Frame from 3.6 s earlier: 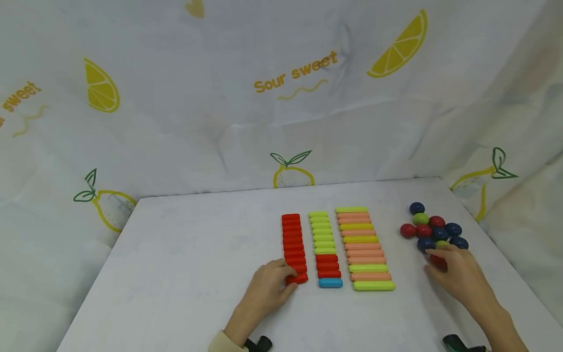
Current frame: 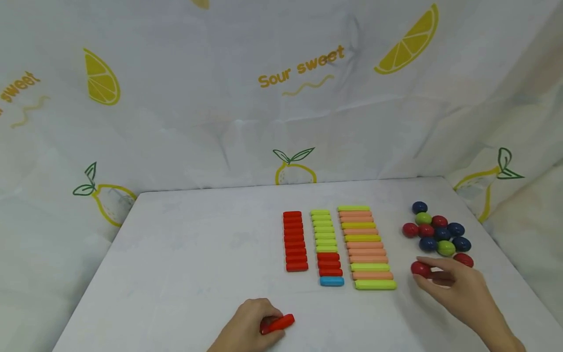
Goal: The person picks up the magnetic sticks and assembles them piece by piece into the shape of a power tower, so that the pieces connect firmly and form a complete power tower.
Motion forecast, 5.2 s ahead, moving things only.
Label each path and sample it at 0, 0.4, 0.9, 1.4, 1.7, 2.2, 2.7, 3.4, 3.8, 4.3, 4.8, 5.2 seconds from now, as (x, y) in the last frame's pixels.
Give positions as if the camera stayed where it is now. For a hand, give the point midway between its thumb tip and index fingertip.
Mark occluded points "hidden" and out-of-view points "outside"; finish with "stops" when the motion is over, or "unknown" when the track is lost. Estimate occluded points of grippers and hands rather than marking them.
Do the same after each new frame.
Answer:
short red magnetic stick: (279, 324) (281, 322) (282, 318) (275, 315) (269, 328) (274, 325) (278, 328) (282, 332) (281, 337) (281, 336) (280, 331) (280, 330)
short red magnetic stick: (296, 267) (296, 267) (296, 267) (296, 267) (295, 267) (293, 267) (291, 285) (281, 309) (276, 314) (276, 310) stops
red magnetic ball: (266, 325) (266, 328) (266, 327) (267, 343) (268, 345) (280, 343) (293, 344) (298, 346) (301, 346) (302, 342) stops
red magnetic ball: (421, 270) (325, 295) (300, 305) (283, 298) (271, 296) (266, 297) (262, 308) (264, 313) (259, 322) (258, 323) (257, 318) (257, 317)
left hand: (292, 332) (295, 328) (296, 323) (291, 304) (284, 301) (281, 299) (277, 313) (281, 315) (285, 317) (283, 317) (282, 313) (282, 312)
right hand: (423, 272) (326, 299) (302, 310) (284, 303) (292, 284) (301, 275) (294, 290) (287, 317) (283, 318) (375, 260) (471, 260) (470, 266)

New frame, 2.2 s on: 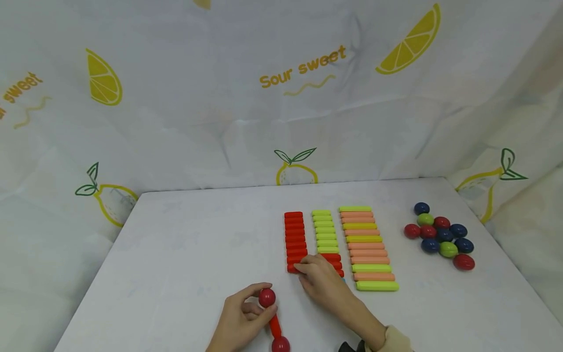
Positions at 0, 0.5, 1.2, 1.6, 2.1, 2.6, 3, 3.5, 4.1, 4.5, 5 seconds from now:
short red magnetic stick: (274, 326) (279, 328) (283, 332) (282, 338) (282, 336) (281, 331) stops
short red magnetic stick: (294, 268) (292, 285) (282, 310) (277, 315) (277, 311) stops
red magnetic ball: (281, 344) (294, 345) (299, 347) (302, 347) (302, 343) stops
red magnetic ball: (267, 297) (263, 309) (265, 314) (260, 323) (259, 324) stops
red magnetic ball: (464, 262) (464, 262) (464, 262) (464, 262) (464, 262) (463, 260) (463, 259) (466, 268) (415, 253) (340, 272) (295, 290)
left hand: (282, 299) (278, 313) (282, 316) stops
right hand: (303, 275) (295, 290) (287, 318) (284, 319) (377, 261) (473, 261) (473, 267) (474, 270) (418, 254) (343, 273) (298, 295)

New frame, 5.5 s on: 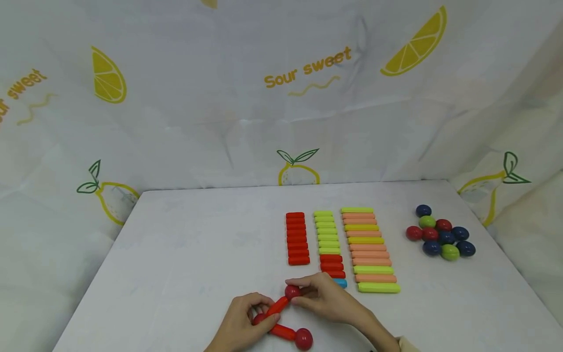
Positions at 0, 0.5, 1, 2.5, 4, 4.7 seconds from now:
short red magnetic stick: (282, 331) (277, 328) (276, 326) (277, 327) (281, 314) (281, 315)
short red magnetic stick: (278, 306) (269, 303) (267, 302) (267, 302) (270, 292) (270, 291)
short red magnetic stick: (299, 261) (299, 266) (299, 271) (286, 302) (290, 294) (290, 294)
short red magnetic stick: (298, 253) (298, 253) (298, 253) (298, 253) (278, 261) (278, 267)
red magnetic ball: (304, 338) (298, 328) (298, 325) (298, 329) (301, 314) (301, 314)
red magnetic ball: (292, 291) (280, 286) (278, 285) (277, 285) (278, 276) (278, 276)
left hand: (285, 314) (282, 298) (281, 296) (281, 296) (281, 286) (281, 286)
right hand: (294, 295) (293, 275) (300, 275) (288, 305) (283, 265) (283, 269)

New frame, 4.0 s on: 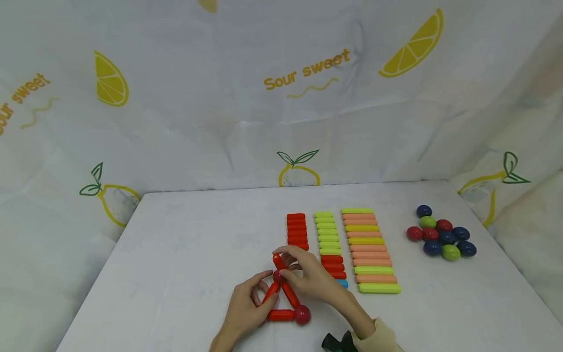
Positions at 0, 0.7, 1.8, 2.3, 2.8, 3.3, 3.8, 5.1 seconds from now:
short red magnetic stick: (281, 315) (281, 316) (281, 314) (281, 313) (281, 313) (281, 312) (283, 318) (283, 295)
short red magnetic stick: (271, 292) (271, 292) (271, 291) (270, 290) (270, 291) (269, 291) (266, 311) (275, 277)
short red magnetic stick: (291, 295) (290, 295) (290, 294) (288, 292) (288, 292) (286, 291) (282, 294) (292, 276)
short red magnetic stick: (279, 262) (279, 268) (278, 268) (276, 267) (275, 267) (270, 268) (262, 277) (284, 254)
short red magnetic stick: (299, 245) (299, 245) (295, 258) (296, 294) (301, 304) (300, 301) (300, 298) (299, 286)
short red magnetic stick: (297, 241) (297, 241) (297, 241) (297, 241) (297, 241) (297, 241) (294, 242) (262, 289)
red magnetic ball: (302, 315) (302, 315) (301, 313) (302, 313) (302, 313) (301, 307) (301, 305) (302, 293)
red magnetic ball: hidden hidden hidden (263, 321) (263, 321) (262, 322) (265, 333) (264, 297)
red magnetic ball: (278, 277) (279, 277) (279, 276) (278, 276) (278, 276) (273, 276) (265, 285) (285, 262)
right hand: (283, 266) (284, 269) (296, 259) (296, 298) (301, 311) (308, 277) (303, 249) (300, 293)

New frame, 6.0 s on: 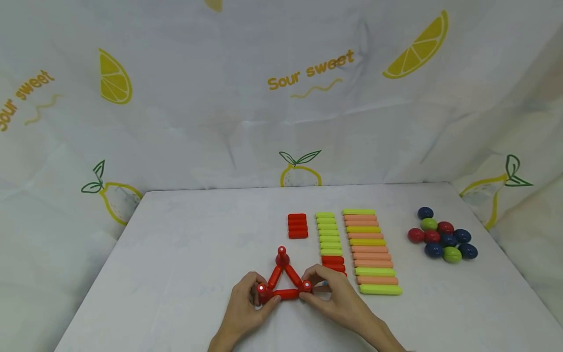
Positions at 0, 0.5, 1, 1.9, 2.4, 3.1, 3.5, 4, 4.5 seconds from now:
dark blue magnetic ball: (434, 250) (433, 250) (433, 250) (301, 242) (282, 248) stops
red magnetic ball: (415, 236) (415, 236) (415, 236) (415, 236) (415, 236) (415, 236) (413, 239) (367, 233) (310, 279)
right hand: (307, 292) (397, 237) (435, 251) (301, 246) (280, 252) (404, 227) (415, 242) (367, 236) (305, 284)

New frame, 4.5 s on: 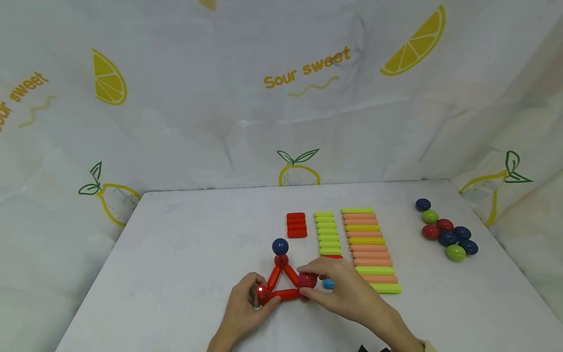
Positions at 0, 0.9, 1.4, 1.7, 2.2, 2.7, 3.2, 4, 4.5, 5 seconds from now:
red magnetic ball: (430, 232) (430, 232) (422, 238) (407, 228) (276, 275) (256, 289) stops
long yellow-green magnetic stick: (384, 288) (384, 288) (384, 288) (384, 288) (384, 288) (384, 288) (379, 290) (372, 292) (320, 265) (276, 277)
right hand: (304, 285) (421, 224) (426, 239) (407, 230) (277, 278) (254, 296) (349, 275) (375, 299) (320, 268) (275, 282)

